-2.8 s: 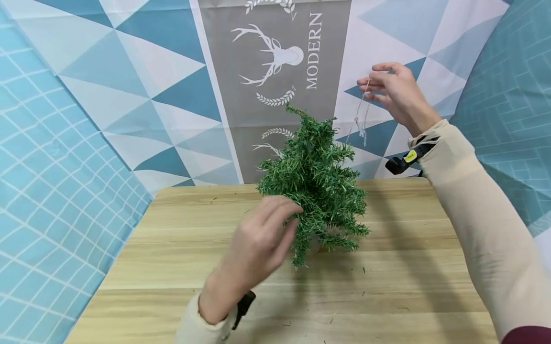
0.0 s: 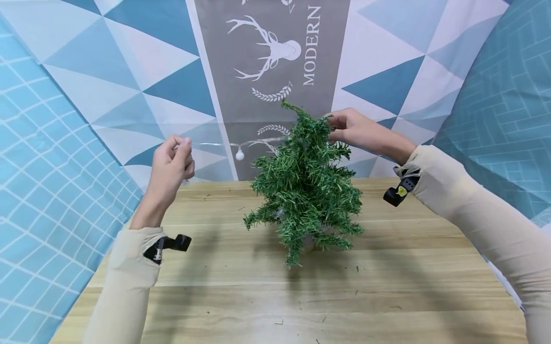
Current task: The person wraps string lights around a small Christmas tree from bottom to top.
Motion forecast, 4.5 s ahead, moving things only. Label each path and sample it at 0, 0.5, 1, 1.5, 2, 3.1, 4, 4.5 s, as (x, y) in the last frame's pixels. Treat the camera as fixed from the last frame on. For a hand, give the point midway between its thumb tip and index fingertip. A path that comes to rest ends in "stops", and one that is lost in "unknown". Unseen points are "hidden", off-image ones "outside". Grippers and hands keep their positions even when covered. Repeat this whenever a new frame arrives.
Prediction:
string lights with white globe and snowflake bulbs: (240, 151) (230, 163) (220, 165) (237, 193) (246, 197) (267, 214) stops
left hand: (182, 147) (171, 164) (153, 172) (172, 199) (192, 216) (261, 230) (262, 231) (254, 209)
right hand: (330, 134) (322, 131) (331, 142) (342, 134) (376, 165) (261, 264) (281, 250) (322, 238)

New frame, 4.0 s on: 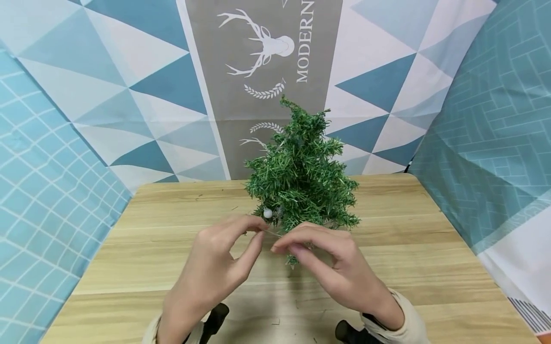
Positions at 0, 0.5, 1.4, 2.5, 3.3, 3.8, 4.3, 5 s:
string lights with white globe and snowflake bulbs: (268, 215) (267, 215) (279, 215) (321, 196) (319, 183) stops
left hand: (258, 232) (250, 210) (268, 205) (289, 216) (273, 210) (254, 201) (253, 181) (249, 136)
right hand: (280, 251) (322, 238) (321, 276) (412, 179) (393, 120) (367, 113) (350, 95) (329, 83)

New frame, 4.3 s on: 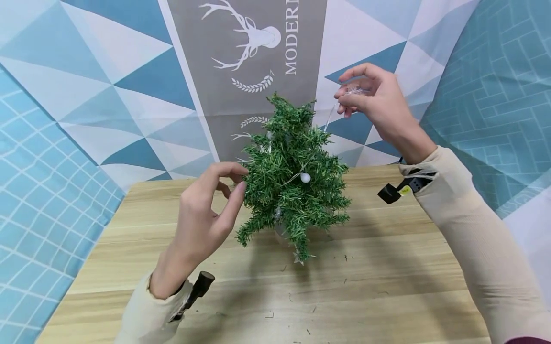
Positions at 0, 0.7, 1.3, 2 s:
left hand: (237, 176) (232, 130) (241, 125) (273, 126)
right hand: (336, 86) (314, 74) (281, 79) (280, 103)

